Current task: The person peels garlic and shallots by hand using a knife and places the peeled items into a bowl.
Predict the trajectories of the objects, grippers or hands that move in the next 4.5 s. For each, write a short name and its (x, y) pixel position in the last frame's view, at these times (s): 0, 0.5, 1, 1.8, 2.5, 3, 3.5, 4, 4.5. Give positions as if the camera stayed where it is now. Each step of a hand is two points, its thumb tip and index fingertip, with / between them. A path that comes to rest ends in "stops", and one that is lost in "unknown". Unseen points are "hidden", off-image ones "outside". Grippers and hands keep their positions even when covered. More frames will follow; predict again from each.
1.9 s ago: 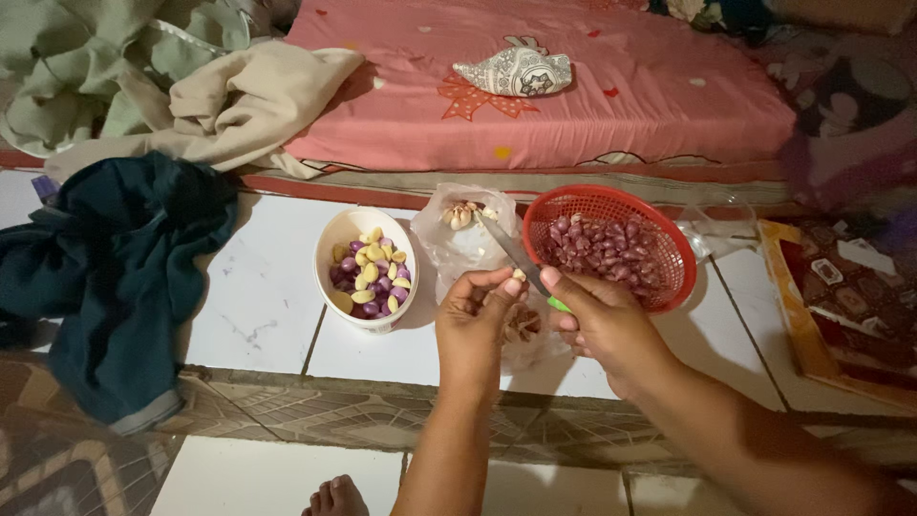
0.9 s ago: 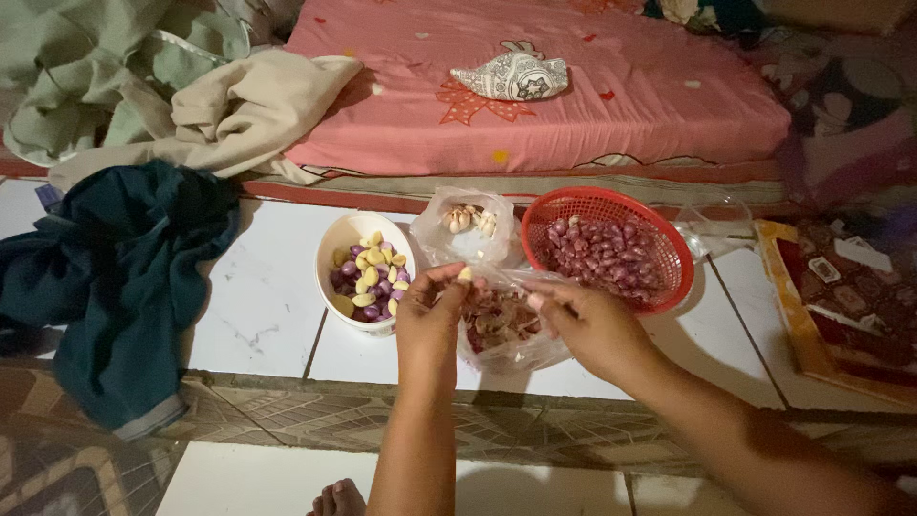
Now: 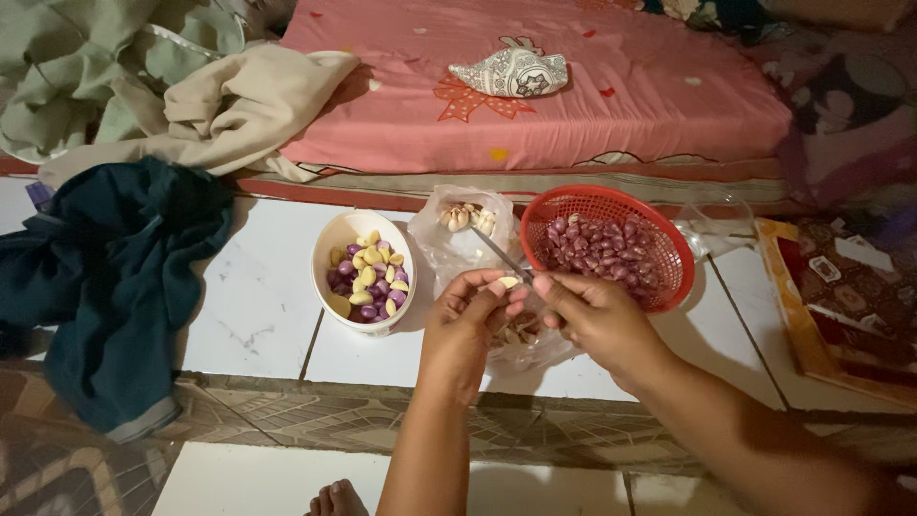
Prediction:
green-handled knife: (521, 272) (538, 265) (518, 290) (522, 275) (518, 278) (524, 274) (523, 297) (523, 292) (522, 286)
small garlic clove: (509, 282) (499, 285) (504, 288) (508, 280) (508, 280) (513, 279) (449, 268) (473, 273) (502, 277)
left hand: (498, 285)/(502, 276) (503, 289)/(494, 273) (498, 295)/(478, 266) (502, 285)/(481, 262) (501, 293)/(468, 260) (508, 291)/(488, 268) (449, 274)/(448, 263) (472, 285)/(461, 270) (501, 291)/(485, 267)
right hand: (542, 284)/(522, 292) (551, 280)/(537, 261) (532, 307)/(518, 276) (547, 285)/(524, 279) (541, 295)/(523, 279) (547, 284)/(532, 270) (532, 315)/(529, 297) (525, 326)/(527, 308) (535, 301)/(514, 276)

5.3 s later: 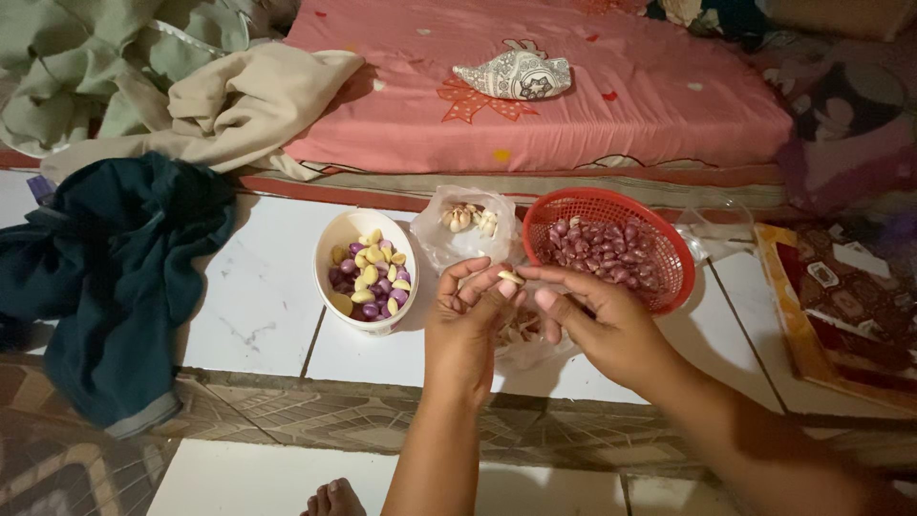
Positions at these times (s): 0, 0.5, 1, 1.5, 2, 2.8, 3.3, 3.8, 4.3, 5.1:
green-handled knife: (530, 284) (517, 281) (521, 278) (535, 281) (535, 285) (514, 285) (522, 291) (528, 283) (526, 266) (518, 304)
small garlic clove: (509, 277) (509, 282) (511, 279) (513, 280) (506, 279) (508, 278) (510, 282) (511, 283) (506, 283) (460, 271)
left hand: (504, 285)/(486, 263) (505, 288)/(483, 265) (505, 288)/(485, 270) (502, 286)/(485, 267) (494, 284)/(476, 268) (494, 285)/(476, 270) (496, 287)/(476, 271) (501, 288)/(478, 267) (497, 285)/(475, 268) (455, 284)/(445, 253)
right hand: (543, 298)/(520, 275) (547, 293)/(521, 281) (544, 289)/(521, 278) (544, 289)/(528, 277) (534, 299)/(517, 271) (530, 308)/(517, 278) (528, 307)/(517, 284) (533, 297)/(518, 284) (544, 282)/(529, 273) (530, 325)/(530, 301)

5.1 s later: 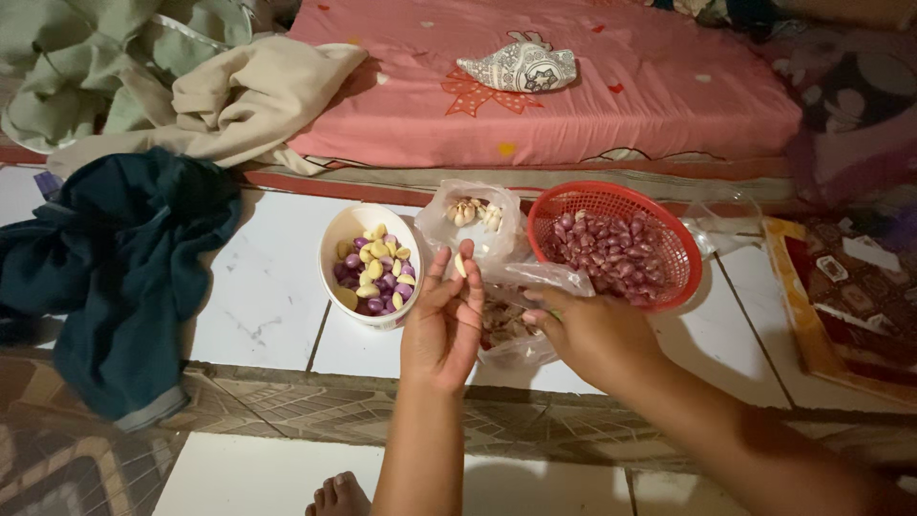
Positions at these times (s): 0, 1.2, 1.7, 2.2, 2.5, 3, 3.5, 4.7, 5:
green-handled knife: (519, 298) (548, 265) (544, 265) (552, 267) (554, 273) (564, 272) (555, 270) (537, 271) (513, 277)
left hand: (455, 278)/(445, 247) (492, 244)/(498, 240) (499, 244)/(502, 243) (473, 250)/(476, 249) (477, 204)/(482, 191) (440, 207)/(440, 208) (491, 244)/(496, 242) (405, 200)/(414, 192) (382, 258)/(379, 258)
right hand: (531, 320)/(531, 295) (555, 287)/(560, 262) (557, 290)/(557, 266) (556, 283)/(558, 256) (560, 291)/(557, 267) (574, 292)/(570, 266) (563, 290)/(560, 267) (544, 287)/(542, 264) (521, 312)/(529, 279)

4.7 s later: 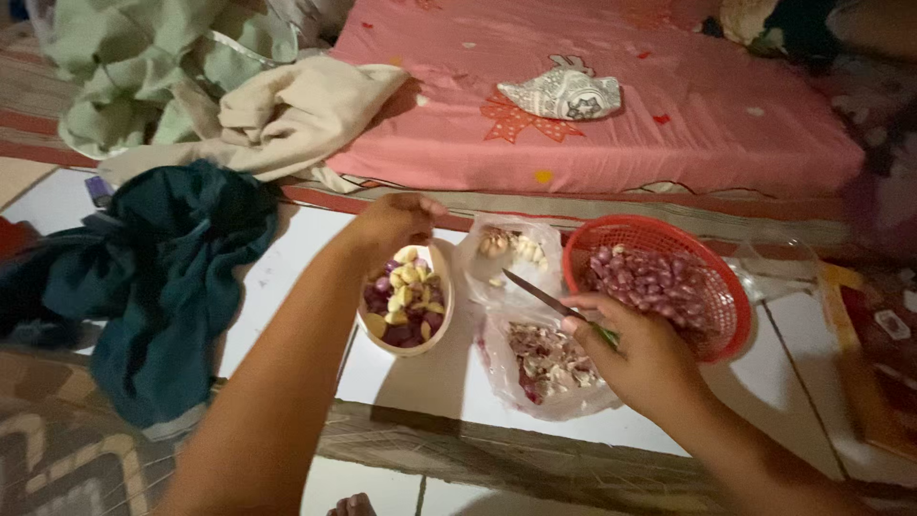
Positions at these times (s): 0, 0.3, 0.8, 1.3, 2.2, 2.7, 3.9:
green-handled knife: (560, 307) (536, 309) (524, 318) (535, 315) (583, 305) (563, 327) (561, 313)
left hand: (431, 224)/(441, 217) (406, 280)/(403, 279) (396, 302)/(387, 294) (376, 304)/(375, 291) (528, 319)/(547, 309) (528, 317)/(544, 317) (551, 310)/(558, 310)
right hand: (567, 325)/(566, 300) (542, 347)/(552, 313) (529, 349)/(536, 314) (547, 347)/(549, 315) (565, 350)/(559, 321) (570, 347)/(555, 310) (569, 333)/(564, 293)

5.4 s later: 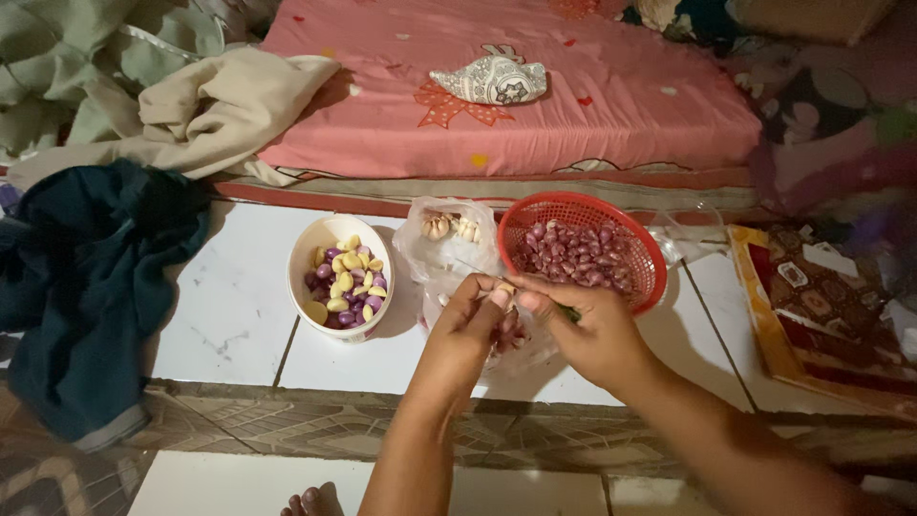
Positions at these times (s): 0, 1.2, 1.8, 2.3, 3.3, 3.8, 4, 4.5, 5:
green-handled knife: (521, 290) (502, 286) (504, 287) (510, 277) (519, 305) (507, 291) (516, 300) (520, 295) (510, 290)
plump garlic clove: (503, 290) (493, 296) (496, 294) (500, 291) (479, 295) (493, 293) stops
left hand: (504, 290)/(513, 296) (491, 310)/(490, 292) (495, 303)/(498, 287) (496, 304)/(497, 283) (489, 306)/(472, 284) (491, 300)/(484, 286) stops
right hand: (526, 301)/(513, 274) (525, 304)/(505, 291) (530, 307)/(508, 299) (538, 294)/(522, 308) (521, 319)/(511, 300) (518, 311)/(502, 283) (521, 318)/(501, 290) (526, 308)/(508, 287) (522, 307)/(502, 292)

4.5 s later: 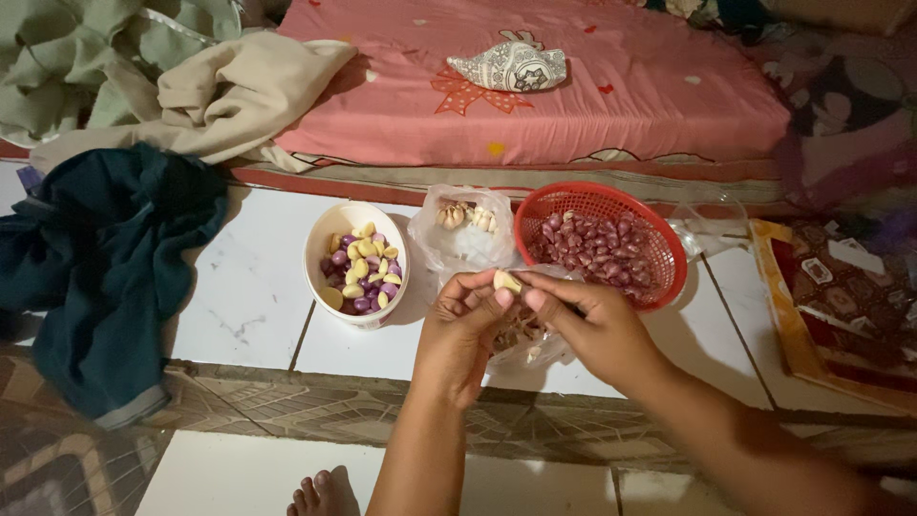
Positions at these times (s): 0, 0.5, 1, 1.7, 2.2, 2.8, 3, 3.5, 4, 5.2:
green-handled knife: (530, 288) (520, 283) (542, 282) (512, 298) (510, 289) (537, 297) (532, 298) (517, 300) (515, 296) (517, 284)
plump garlic clove: (506, 282) (506, 284) (496, 292) (502, 290) (505, 295) (474, 282) (488, 284) (506, 287) stops
left hand: (502, 291)/(497, 276) (498, 292)/(499, 274) (487, 294)/(499, 283) (488, 295)/(497, 294) (491, 295)/(497, 290) (477, 289)/(478, 272) (487, 292)/(483, 274) (497, 299)/(504, 291) (498, 295)/(501, 289) (502, 294)/(502, 282)
right hand: (537, 301)/(518, 279) (532, 300)/(512, 284) (541, 297)/(527, 272) (522, 319)/(507, 280) (536, 316)/(526, 292) (538, 313)/(529, 300) (536, 313)/(528, 291) (529, 322)/(514, 279) (526, 318)/(510, 278) (532, 300)/(508, 281)

